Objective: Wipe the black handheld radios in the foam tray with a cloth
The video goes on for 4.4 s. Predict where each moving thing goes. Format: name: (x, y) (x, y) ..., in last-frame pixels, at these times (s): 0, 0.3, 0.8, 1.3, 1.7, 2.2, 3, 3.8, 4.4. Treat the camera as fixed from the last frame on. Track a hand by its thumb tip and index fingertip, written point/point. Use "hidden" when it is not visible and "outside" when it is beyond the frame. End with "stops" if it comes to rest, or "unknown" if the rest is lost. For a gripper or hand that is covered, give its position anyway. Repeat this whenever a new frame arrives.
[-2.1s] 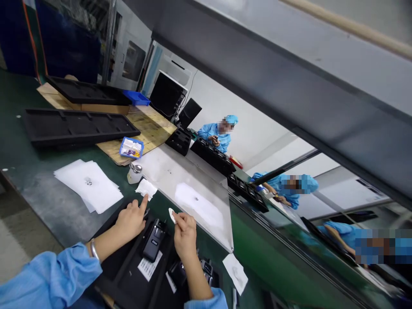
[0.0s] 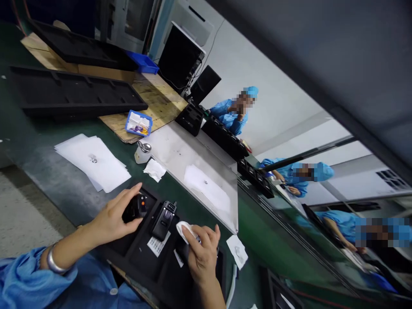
black handheld radio: (136, 208) (155, 197) (145, 203) stops
black handheld radio: (164, 221) (164, 221) (170, 223) (166, 257) (166, 255) (167, 239) (172, 223) stops
black handheld radio: (197, 243) (197, 243) (197, 243) (197, 243) (197, 243) (197, 243) (206, 244) (200, 288) (197, 276)
small white wiping cloth: (184, 230) (196, 264) (203, 279) (183, 256) (184, 256) (204, 264) outside (215, 281) (224, 279)
left hand: (140, 212)/(141, 184) (155, 199)/(159, 178) (180, 217)/(183, 190) (166, 263)/(179, 236) (164, 260)/(178, 235) (174, 245)/(181, 215) (207, 247)/(214, 220) (193, 281)/(221, 264) (192, 277)/(217, 256)
right hand: (195, 236)/(181, 228) (205, 278)/(197, 259) (212, 294)/(205, 275) (194, 262)/(180, 256) (195, 263)/(181, 256) (210, 277)/(201, 265) outside (229, 296)/(215, 286) (233, 288)/(220, 275)

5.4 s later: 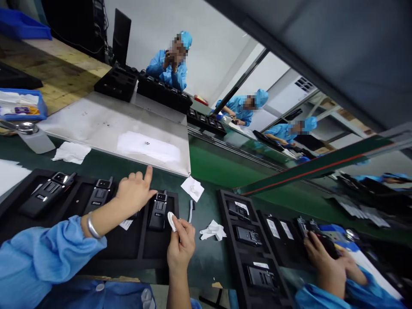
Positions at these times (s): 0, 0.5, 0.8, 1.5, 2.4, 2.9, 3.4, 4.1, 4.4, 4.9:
black handheld radio: (46, 194) (46, 194) (46, 194) (46, 194) (46, 194) (45, 200) (38, 201) (49, 195) stops
black handheld radio: (132, 206) (130, 198) stops
black handheld radio: (158, 211) (165, 226) (159, 243) (161, 247) (166, 212) (168, 209) stops
small white wiping cloth: (172, 221) (191, 228) (164, 233) (173, 237) (123, 217) (97, 206) (63, 185) (67, 184) (59, 177) (68, 175)
left hand: (155, 191)/(151, 167) (162, 236)/(172, 197) (154, 250)/(163, 214) (153, 249)/(164, 217) (162, 213)/(163, 190) (41, 236)/(44, 214) (30, 238)/(39, 211) (30, 237)/(46, 212) stops
right hand: (178, 228)/(173, 215) (193, 233)/(191, 223) (180, 240)/(162, 237) (184, 242)/(167, 238) unknown

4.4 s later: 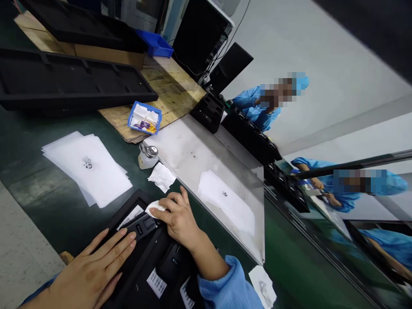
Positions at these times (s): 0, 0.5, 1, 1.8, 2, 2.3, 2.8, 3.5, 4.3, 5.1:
black handheld radio: (172, 262) (172, 262) (172, 262) (174, 260) (178, 257) (179, 257) (183, 255) (182, 255) stops
small white wiping cloth: (154, 209) (168, 218) (164, 230) (186, 240) (196, 244) (191, 237) (200, 227) (206, 250) (224, 263) (215, 255)
left hand: (118, 269)/(138, 247) (116, 268)/(138, 246) (117, 268)/(137, 246) (153, 304)/(179, 288) (154, 303)/(180, 287) (157, 301)/(181, 286) (158, 298)/(184, 289) (156, 296)/(182, 287) (157, 298)/(181, 287) outside
right hand: (160, 210)/(147, 209) (174, 218)/(160, 218) (173, 234)/(160, 231) (194, 250)/(184, 238) (198, 249)/(188, 237) (197, 246)/(186, 237) (205, 227)/(192, 222) (210, 251)/(199, 249) (236, 272)/(221, 264) (223, 268)/(212, 257)

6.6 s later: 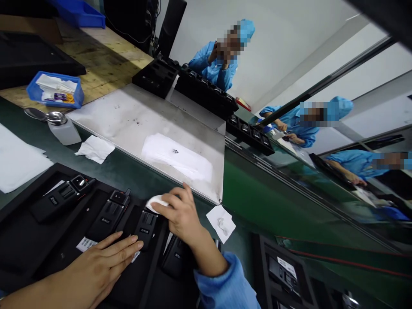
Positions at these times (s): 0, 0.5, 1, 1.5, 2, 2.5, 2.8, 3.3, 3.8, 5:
black handheld radio: (174, 255) (174, 255) (184, 261) (191, 261) (185, 258) (191, 255) (189, 256) (185, 256) (184, 252) (181, 245)
small white wiping cloth: (156, 203) (191, 220) (188, 232) (184, 226) (182, 227) (204, 244) (192, 229) (216, 276) (185, 266) (193, 280)
left hand: (115, 267)/(143, 258) (117, 268)/(141, 262) (162, 292)/(182, 275) (165, 290)/(186, 277) (158, 287)/(187, 279) (165, 293)/(187, 278) (169, 297)/(187, 278) (156, 308)/(174, 295) outside/(173, 290) outside/(163, 286)
right hand: (165, 207)/(153, 206) (202, 225)/(185, 221) (197, 235)/(183, 229) (190, 233)/(178, 230) (188, 229)/(177, 227) (215, 250)/(200, 248) (201, 238)/(190, 231) (224, 290)/(212, 272) (185, 279)/(178, 258) (198, 307)/(189, 275)

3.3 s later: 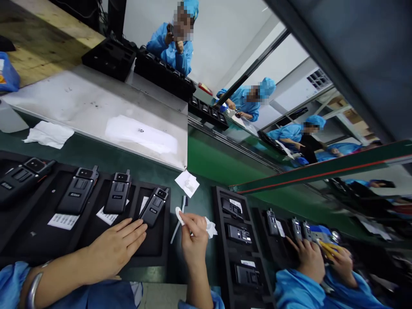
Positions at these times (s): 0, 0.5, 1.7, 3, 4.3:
small white wiping cloth: (180, 215) (156, 215) (161, 219) (125, 203) (68, 205)
left hand: (136, 250)/(150, 236) (138, 256)/(148, 234) (131, 252)/(140, 234) (105, 247)/(109, 224) (60, 248)/(69, 225)
right hand: (186, 222)/(176, 213) (158, 224)/(150, 211) (166, 235)/(158, 217) (131, 211)/(120, 200) (74, 210)/(65, 200)

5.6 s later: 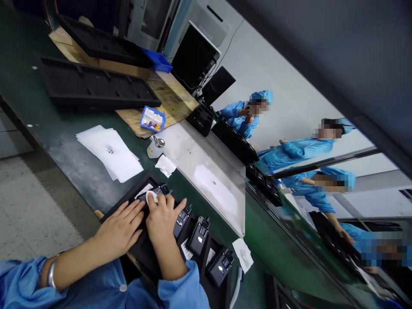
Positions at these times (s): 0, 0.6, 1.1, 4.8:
black handheld radio: (156, 196) (156, 196) (153, 197) (157, 182)
small white wiping cloth: (151, 197) (152, 200) (156, 207) hidden
right hand: (154, 207)/(149, 195) (152, 206)/(151, 195) (158, 217)/(155, 203) unknown

